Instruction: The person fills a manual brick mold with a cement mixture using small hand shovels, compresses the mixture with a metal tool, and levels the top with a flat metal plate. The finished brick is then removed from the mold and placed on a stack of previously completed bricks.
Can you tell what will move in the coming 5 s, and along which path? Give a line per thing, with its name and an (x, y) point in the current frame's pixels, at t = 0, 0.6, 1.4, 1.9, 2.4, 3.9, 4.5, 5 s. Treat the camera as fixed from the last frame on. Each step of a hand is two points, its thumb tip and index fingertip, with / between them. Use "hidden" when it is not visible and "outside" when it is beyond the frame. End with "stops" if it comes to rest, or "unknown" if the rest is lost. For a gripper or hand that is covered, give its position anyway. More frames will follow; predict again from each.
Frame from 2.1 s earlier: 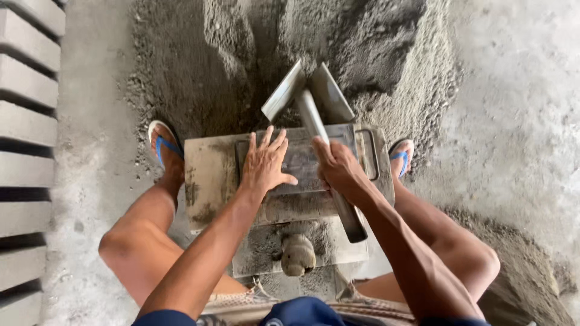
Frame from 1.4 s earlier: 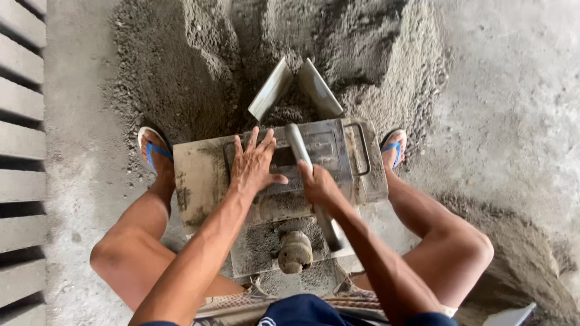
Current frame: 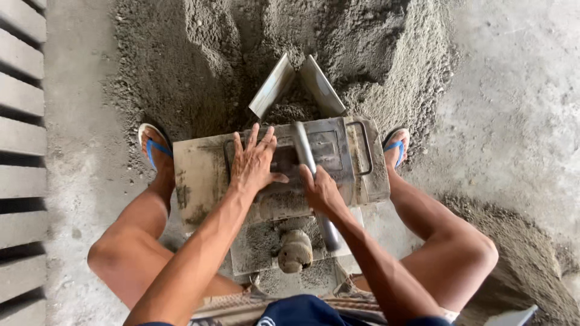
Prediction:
steel pipe: (316, 186) (360, 184) (368, 164) stops
metal brick mold with handles: (295, 157) (295, 157) (299, 159) (295, 161) (300, 231) (303, 250) (302, 232) (302, 232)
flat metal top plate: (290, 154) (299, 156) (299, 156) (295, 151) (297, 229) (309, 304) (308, 268) (314, 266)
fresh cement brick: hidden hidden hidden hidden hidden (306, 275) (308, 249) (305, 260)
left hand: (290, 188)/(275, 143) (275, 152)/(254, 134) (235, 138)/(230, 149) (228, 162)/(235, 178) (252, 172)/(248, 183) (252, 244)/(253, 248) (260, 249)/(268, 244) (276, 257)/(274, 237)
right hand: (300, 169)/(305, 185) (353, 162)/(348, 181) (375, 130)/(368, 131) (330, 107)/(327, 109) (372, 224)/(364, 224) (352, 232)/(349, 237) (341, 233)/(337, 243) (382, 247)/(376, 239)

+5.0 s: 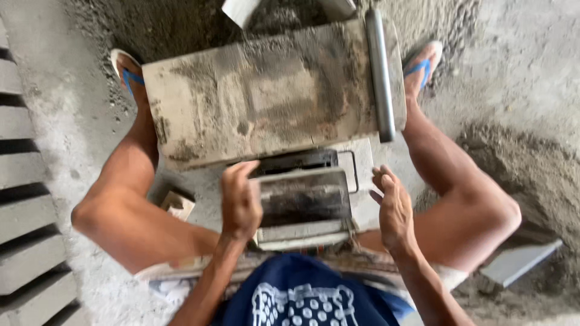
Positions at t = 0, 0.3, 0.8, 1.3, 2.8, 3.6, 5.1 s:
flat metal top plate: (302, 199) (311, 205) (268, 155) (160, 103) (171, 122) stops
fresh cement brick: (302, 181) (302, 181) (302, 181) (302, 181) (300, 198) hidden outside
left hand: (255, 190)/(256, 169) (315, 230)/(310, 190) (276, 180)/(259, 150) (192, 120)/(159, 114) (242, 179)/(249, 185) unknown
right hand: (381, 176)/(377, 168) (356, 213)/(360, 187) (297, 169)/(292, 126) (180, 109)/(163, 85) (339, 166)/(349, 187) unknown

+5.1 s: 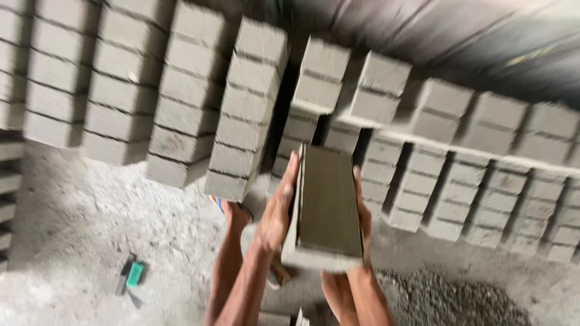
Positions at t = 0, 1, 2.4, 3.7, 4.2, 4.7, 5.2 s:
fresh cement brick: (326, 206) (311, 119) (293, 261) hidden hidden hidden hidden
left hand: (289, 196)/(297, 164) (291, 104)/(287, 106) outside/(155, 314) outside outside outside outside
right hand: (358, 206)/(358, 178) (330, 114)/(329, 105) outside/(329, 311) outside outside outside outside

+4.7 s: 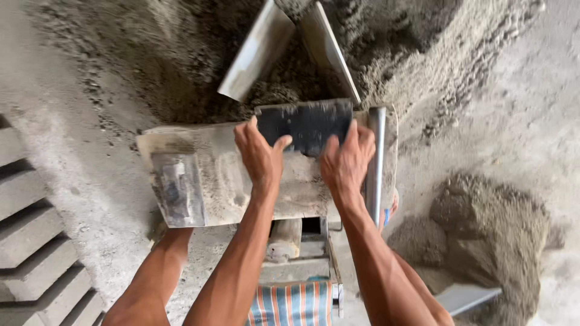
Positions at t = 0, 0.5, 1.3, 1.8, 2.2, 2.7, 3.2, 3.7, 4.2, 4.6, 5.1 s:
metal brick mold with handles: (304, 234) (304, 234) (304, 234) (292, 250) (285, 185) (288, 171) stops
black base plate: (304, 127) (286, 169) stops
flat metal hand shovel: (256, 52) (256, 52) (256, 52) (256, 52) (256, 52) (256, 52) outside (195, 40) (233, 34) (222, 27) (227, 90)
flat metal hand shovel: (330, 53) (330, 53) (330, 53) (330, 53) (330, 53) (330, 53) outside (330, 14) (319, 18) (340, 15) (358, 113)
left hand: (291, 147)/(255, 128) (272, 180)/(241, 164) (238, 218)/(234, 217) (226, 241)/(227, 246) (191, 196)/(206, 192) (193, 134)/(187, 123) (124, 16)/(116, 16) (193, 70)/(189, 68) (232, 63)/(234, 60) (219, 74)/(218, 59) (227, 154)/(224, 133)
right hand: (335, 151)/(353, 133) (316, 189)/(329, 170) (345, 211)/(350, 199) (356, 237)/(354, 240) (375, 179)/(364, 182) (373, 129)/(377, 125) outside (333, 29)/(342, 35) (314, 33)/(312, 49) (335, 44)/(329, 54) (346, 157)/(330, 170)

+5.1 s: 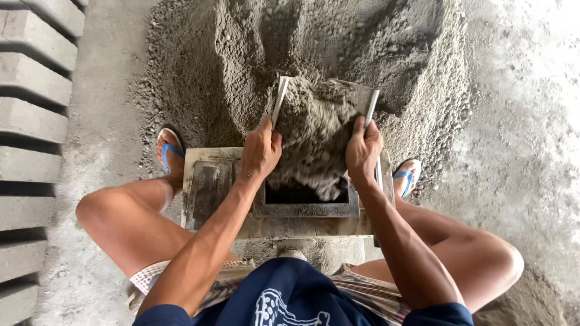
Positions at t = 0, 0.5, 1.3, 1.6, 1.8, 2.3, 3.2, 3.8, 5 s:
flat metal hand shovel: (278, 109) (305, 125) (260, 97) (250, 114) (259, 125) (280, 163) (277, 140) (277, 155) (298, 89)
flat metal hand shovel: (364, 110) (330, 153) (331, 126) (299, 130) (294, 138) (342, 155) (331, 150) (355, 167) (324, 92)
left hand: (275, 138)/(275, 128) (288, 139)/(289, 139) (259, 106)/(254, 101) (248, 124)/(240, 120) (258, 152)/(251, 145) (280, 203)/(274, 191) (264, 175)/(266, 160) (278, 190)/(272, 174) (294, 106)/(288, 99)
right hand: (361, 121)/(350, 137) (352, 162)/(344, 165) (339, 125)/(342, 126) (304, 128)/(301, 126) (314, 138)/(299, 134) (360, 182)/(346, 171) (354, 164)/(341, 161) (368, 205)/(362, 190) (328, 118)/(334, 112)

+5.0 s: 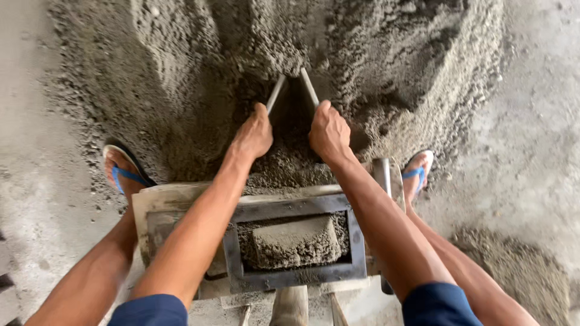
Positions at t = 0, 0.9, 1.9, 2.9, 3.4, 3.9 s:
steel pipe: (383, 204) (383, 204) hidden (376, 202) (444, 228) (350, 303)
flat metal hand shovel: (273, 100) (269, 130) stops
flat metal hand shovel: (310, 93) (325, 125) stops
wooden press block: hidden hidden outside (312, 270) (309, 253) (287, 249)
left hand: (269, 129)/(260, 114) (153, 235)/(160, 237) outside/(84, 316) (357, 290)/(338, 256) (343, 268)/(332, 250) (267, 294)/(255, 242)
right hand: (318, 131)/(326, 120) (375, 233)/(371, 229) outside (379, 205)/(391, 199) (474, 249)/(449, 253) outside

